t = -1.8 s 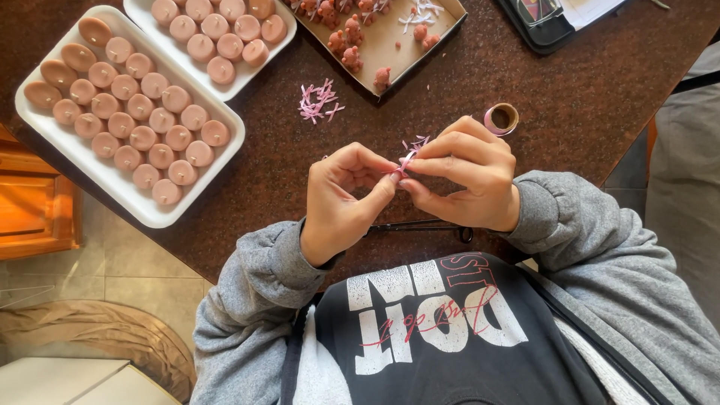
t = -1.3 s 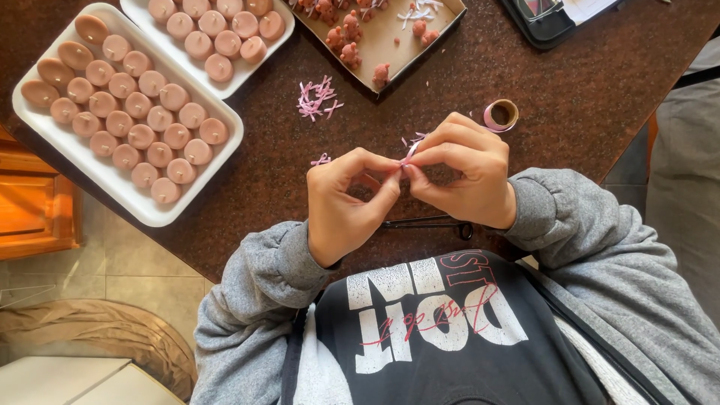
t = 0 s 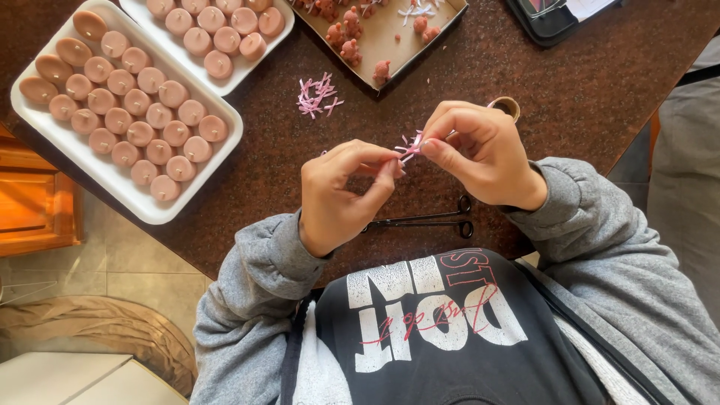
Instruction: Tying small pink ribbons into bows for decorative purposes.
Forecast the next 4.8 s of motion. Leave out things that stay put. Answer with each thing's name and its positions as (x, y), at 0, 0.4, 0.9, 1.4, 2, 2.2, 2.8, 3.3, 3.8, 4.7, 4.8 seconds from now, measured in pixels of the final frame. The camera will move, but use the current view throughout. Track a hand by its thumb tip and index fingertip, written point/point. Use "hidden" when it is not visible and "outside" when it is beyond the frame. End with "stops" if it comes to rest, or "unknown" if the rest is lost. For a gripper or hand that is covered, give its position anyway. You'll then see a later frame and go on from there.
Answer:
left hand: (392, 163)/(401, 158) (395, 165)/(411, 158) (391, 149)/(391, 149) (395, 153)/(396, 155) (393, 152)/(398, 149) (402, 160)/(400, 148) (398, 152)/(398, 149) (389, 149)/(395, 152) (400, 158)/(402, 148) (383, 144)/(385, 143) (384, 144)/(386, 142)
right hand: (419, 140)/(421, 151) (420, 147)/(427, 166) (400, 160)/(400, 136) (401, 151)/(404, 148) (399, 160)/(402, 156) (401, 155)/(405, 151) (402, 151)/(407, 138) (407, 145)/(414, 147) (413, 139)/(420, 141) (407, 150)/(404, 144) (398, 156)/(399, 150)

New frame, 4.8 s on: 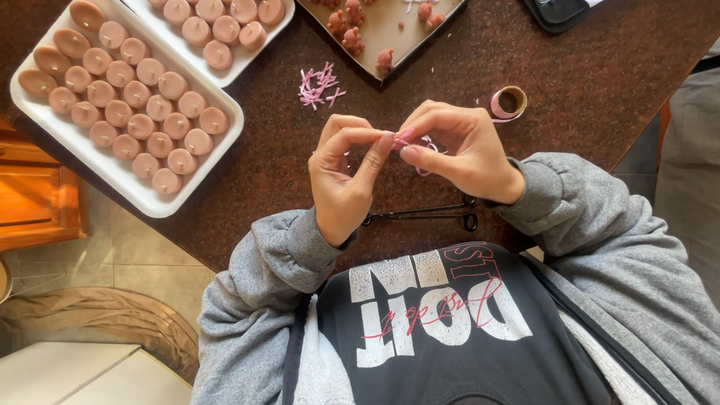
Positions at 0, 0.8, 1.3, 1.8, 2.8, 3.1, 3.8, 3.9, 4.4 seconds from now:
left hand: (387, 137)/(389, 136) (394, 138)/(399, 141) (400, 145)/(401, 146) (405, 144)/(404, 133) (403, 147)/(403, 143) (401, 150)/(400, 142) (404, 144)/(401, 134) (401, 143)/(401, 136) (398, 144)/(400, 140)
right hand: (402, 150)/(403, 144) (403, 136)/(411, 137) (407, 136)/(414, 138) (408, 136)/(412, 140) (409, 136)/(412, 137) (411, 135)/(413, 139) (405, 137)/(398, 141) stops

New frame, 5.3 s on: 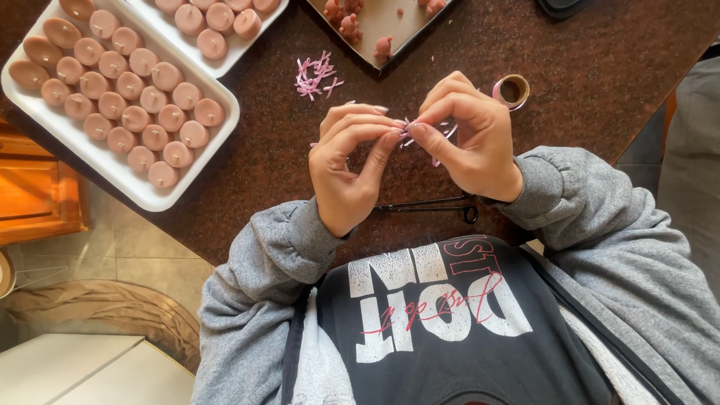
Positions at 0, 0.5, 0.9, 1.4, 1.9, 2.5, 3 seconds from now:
thin pink ribbon: (406, 132) (405, 131) (409, 140) (408, 144) (408, 137) (382, 123) (383, 135)
left hand: (395, 132)/(397, 137) (387, 130)/(391, 135) (395, 139)/(399, 133) (406, 158)/(405, 146) (400, 144)/(401, 144) (362, 155)/(364, 153) (363, 168)/(365, 167)
right hand: (411, 123)/(422, 133) (414, 129)/(406, 115) (409, 134)/(417, 140) (410, 138)/(419, 148) (413, 127)/(423, 132) (552, 130)/(567, 98) (505, 86)/(496, 83)

